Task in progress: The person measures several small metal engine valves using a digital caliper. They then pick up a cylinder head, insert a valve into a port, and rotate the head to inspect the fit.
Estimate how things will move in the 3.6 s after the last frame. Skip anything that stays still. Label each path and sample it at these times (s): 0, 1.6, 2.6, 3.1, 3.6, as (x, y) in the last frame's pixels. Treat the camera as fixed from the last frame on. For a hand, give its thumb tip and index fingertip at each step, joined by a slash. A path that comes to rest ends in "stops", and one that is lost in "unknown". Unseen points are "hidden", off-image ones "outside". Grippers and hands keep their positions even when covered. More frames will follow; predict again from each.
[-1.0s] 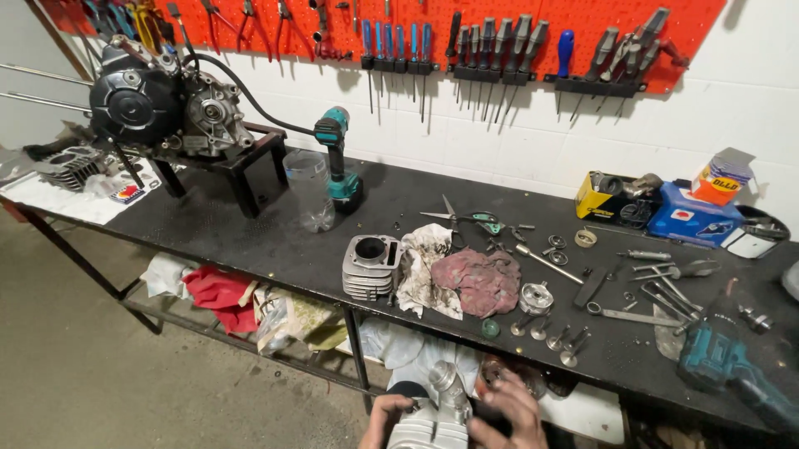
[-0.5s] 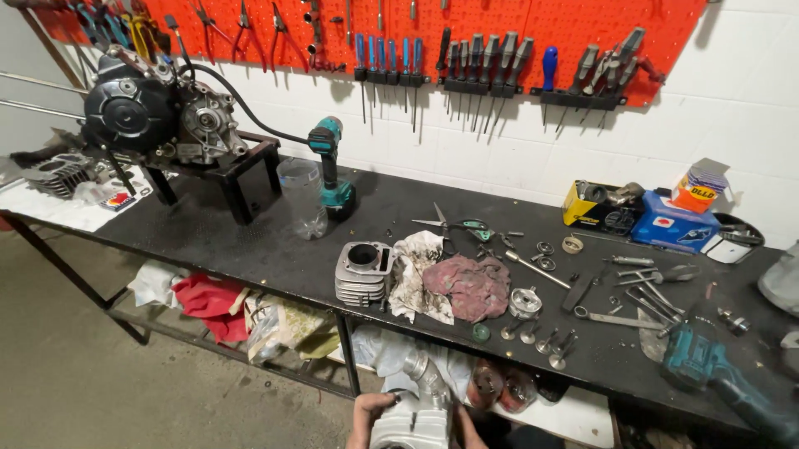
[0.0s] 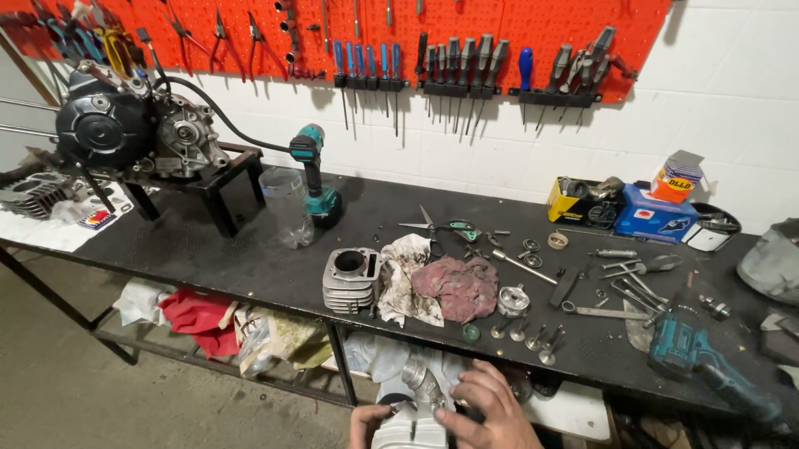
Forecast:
silver finned cylinder head: (412, 418) (405, 426) (391, 416) (396, 421) (398, 428)
right hand: (445, 442)/(442, 412) (437, 438)/(452, 373) (431, 442)/(435, 394) (434, 444)/(437, 387) (427, 446)/(424, 435)

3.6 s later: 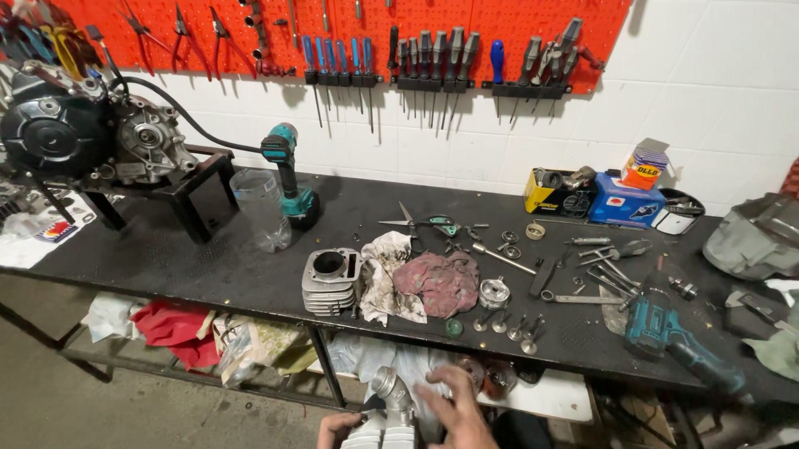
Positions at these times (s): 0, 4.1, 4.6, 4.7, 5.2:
silver finned cylinder head: (385, 425) hidden hidden (371, 420) (362, 431)
right hand: (411, 441)/(405, 429) (405, 439)/(412, 387) (401, 427)/(409, 370) (405, 435)/(412, 372) (402, 430)/(404, 380)

